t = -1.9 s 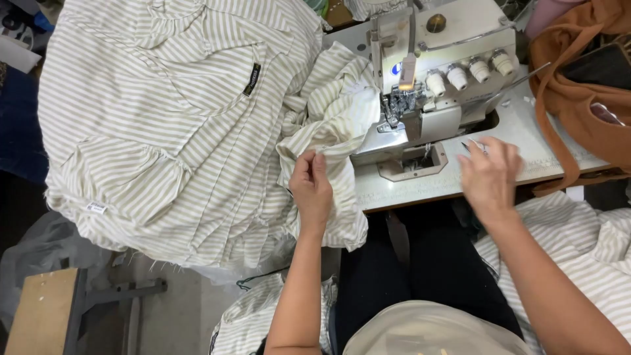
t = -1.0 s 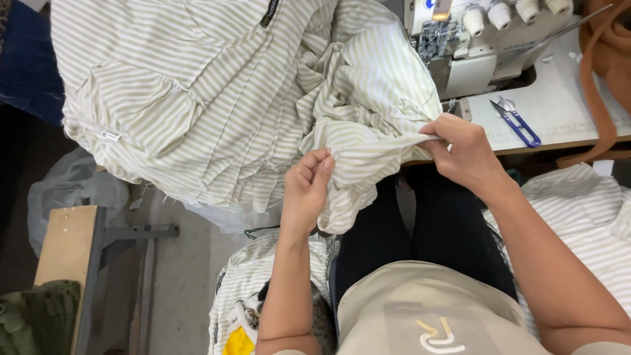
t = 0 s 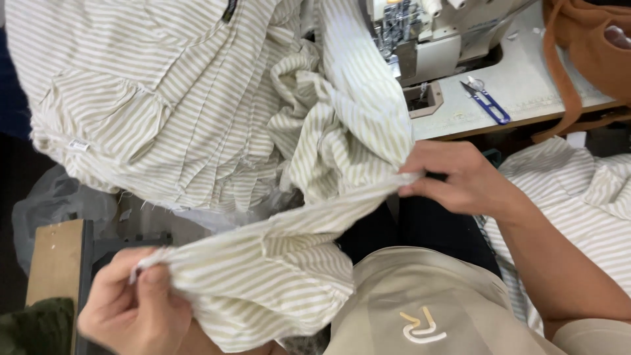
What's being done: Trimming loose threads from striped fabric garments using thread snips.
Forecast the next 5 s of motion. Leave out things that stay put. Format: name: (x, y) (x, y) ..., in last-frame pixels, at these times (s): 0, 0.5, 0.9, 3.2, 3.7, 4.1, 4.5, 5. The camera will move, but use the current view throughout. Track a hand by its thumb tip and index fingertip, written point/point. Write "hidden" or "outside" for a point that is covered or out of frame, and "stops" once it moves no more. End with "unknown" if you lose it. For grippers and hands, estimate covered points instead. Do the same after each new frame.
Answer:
beige striped garment: (320, 187) (385, 159) (396, 177) outside outside stops
beige striped garment with black label: (148, 64) (148, 64) (148, 64) (148, 64) (148, 64) (222, 76) (202, 100) (311, 247)
left hand: (157, 264)/(151, 254) (191, 250)/(203, 231) (352, 275)/(364, 255) (523, 207)/(538, 208) (367, 95)/(368, 85) (259, 108)/(235, 93) (217, 222)/(222, 212) (307, 319)/(290, 333)
right hand: (402, 191)/(401, 187) (495, 181)/(497, 186) (549, 98)/(547, 116) outside unknown

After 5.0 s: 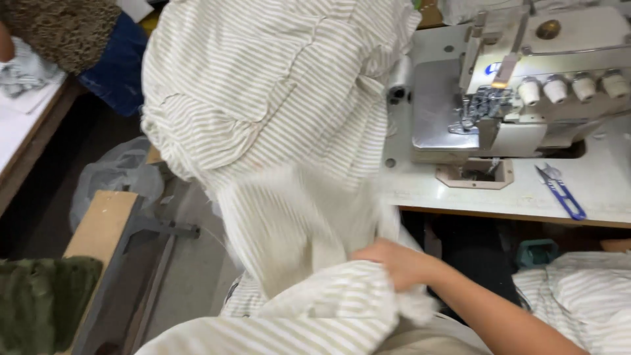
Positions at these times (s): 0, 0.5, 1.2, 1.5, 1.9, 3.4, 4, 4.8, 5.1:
beige striped garment with black label: (311, 271) (479, 269) (441, 236) (457, 270) (465, 259) (483, 262) (444, 245) (435, 253) (408, 254)
left hand: (286, 338)/(267, 345) (318, 200)/(333, 184) (373, 227)/(388, 215) (393, 300)/(392, 260) (400, 251)/(397, 251) (407, 253)/(404, 245) (385, 174)/(379, 172) (364, 200)/(364, 208) (305, 203)/(300, 208)
right hand: (359, 275)/(373, 269) outside/(603, 336) (540, 296)/(538, 261) (499, 332)/(505, 288) (506, 280)/(505, 265) (408, 236)/(407, 235) (479, 251)/(479, 250) (464, 277)/(467, 273) (477, 308)/(496, 302)

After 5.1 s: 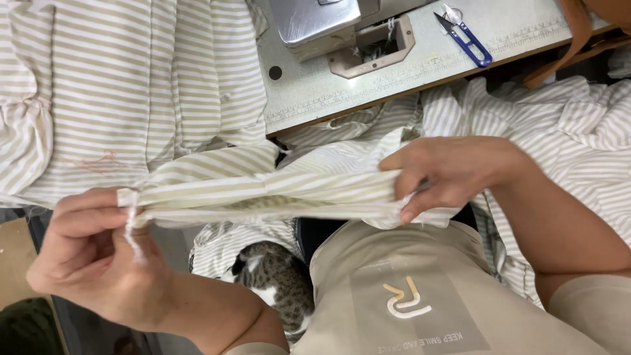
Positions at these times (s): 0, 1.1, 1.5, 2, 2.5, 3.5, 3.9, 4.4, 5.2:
beige striped garment with black label: (330, 177) (394, 160) (383, 156) (391, 150) (391, 153) (410, 159) (397, 159) (389, 157) (388, 141)
left hand: (145, 202)/(141, 213) (284, 154)/(279, 154) (295, 145)/(289, 143) (297, 140)/(291, 139) (312, 140)/(306, 138) (363, 146)/(358, 145) (335, 159)/(332, 156) (323, 134)/(323, 125) (327, 111)/(322, 113)
right hand: (404, 220)/(423, 200) (458, 168)/(483, 184) (362, 163)/(367, 143) (369, 145)/(381, 157) (381, 150)/(393, 163) (365, 152)/(365, 135) (395, 121)/(393, 119) (418, 101)/(417, 100) (424, 86)/(424, 84)

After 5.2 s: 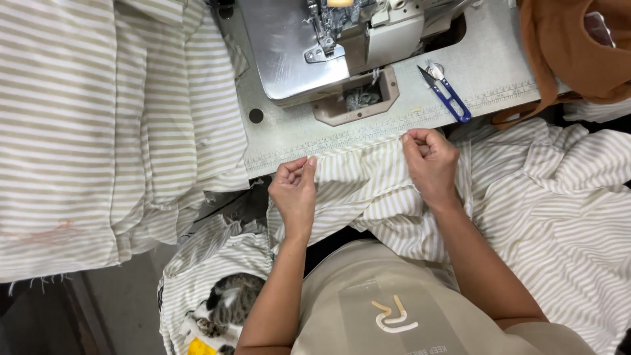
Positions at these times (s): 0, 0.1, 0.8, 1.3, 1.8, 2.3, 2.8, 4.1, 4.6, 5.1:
blue thread snips: (445, 92) (445, 92) (445, 92) (445, 92) (445, 92) (445, 92) (445, 92) (409, 164) (407, 168) (411, 173)
beige striped garment with black label: (375, 192) (375, 192) (376, 196) (385, 200) (390, 204) (390, 203) (397, 204) (393, 209) stops
left hand: (312, 160)/(307, 160) (312, 160)/(306, 160) (312, 160)/(306, 162) (379, 156)/(375, 135) (388, 149)/(387, 144) (381, 155)/(376, 151) (381, 155)/(380, 149) (392, 158)/(392, 152) (398, 164)/(399, 162) (395, 168)/(393, 165)
right hand: (410, 138)/(409, 136) (409, 138)/(409, 135) (408, 137)/(409, 135) (406, 142)/(404, 138) (398, 155)/(398, 141) (407, 129)/(404, 127) (438, 109)/(440, 101) (403, 167)/(400, 172) (409, 172)/(404, 184) (417, 182)/(410, 193)

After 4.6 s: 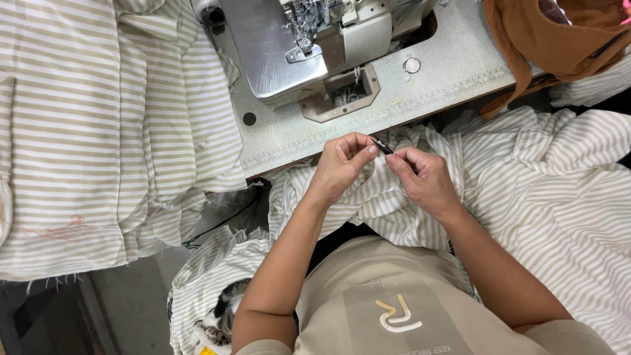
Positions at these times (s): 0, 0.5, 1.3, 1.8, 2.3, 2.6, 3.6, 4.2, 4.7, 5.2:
blue thread snips: (387, 151) (391, 154) (427, 116) (422, 108) (396, 137) (423, 131) (411, 121) (413, 122) (350, 232) (383, 182)
beige striped garment with black label: (377, 192) (377, 192) (382, 190) (378, 190) (374, 192) (366, 189) (359, 184) (357, 189) (358, 201) (361, 206)
left hand: (378, 147)/(379, 145) (374, 150)/(372, 147) (375, 149)/(374, 145) (366, 140)/(359, 118) (368, 154)/(365, 130) (322, 173)/(321, 166) (298, 155)/(296, 157) (298, 158)/(293, 159) (267, 213)/(271, 207) (297, 177)/(303, 170)
right hand: (389, 154)/(387, 167) (397, 162)/(392, 174) (422, 126)/(424, 133) (394, 111)/(399, 124) (372, 149)/(374, 146) (396, 135)/(399, 133) (386, 126)/(388, 126) (387, 127)/(391, 128) (351, 241)/(350, 235) (363, 186)/(363, 180)

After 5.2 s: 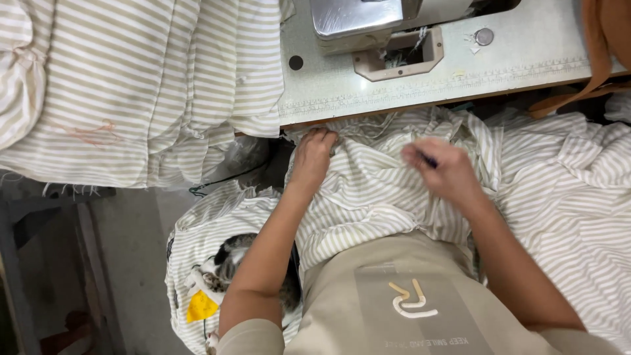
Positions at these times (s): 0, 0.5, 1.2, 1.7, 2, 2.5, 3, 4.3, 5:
blue thread snips: (426, 159) (386, 134) (408, 132) (397, 130) (406, 136) (464, 138) (442, 144) (469, 96) (434, 144)
beige striped garment with black label: (389, 182) (386, 185) (391, 184) (395, 186) (402, 187) (410, 179) (402, 174) (400, 174) (392, 176)
left hand: (330, 140)/(337, 135) (312, 168)/(317, 165) (351, 136)/(354, 135) (372, 140)/(372, 141) (358, 136)/(359, 139) (301, 130)/(297, 132) (302, 107)/(299, 107) (362, 140)/(362, 134) (333, 154)/(331, 151)
right hand: (403, 160)/(403, 153) (384, 141)/(384, 140) (377, 143)/(385, 140) (368, 142)/(375, 139) (379, 155)/(388, 157) (432, 151)/(430, 139) (416, 142)/(427, 147) (432, 99)/(431, 102) (415, 145)/(416, 146)

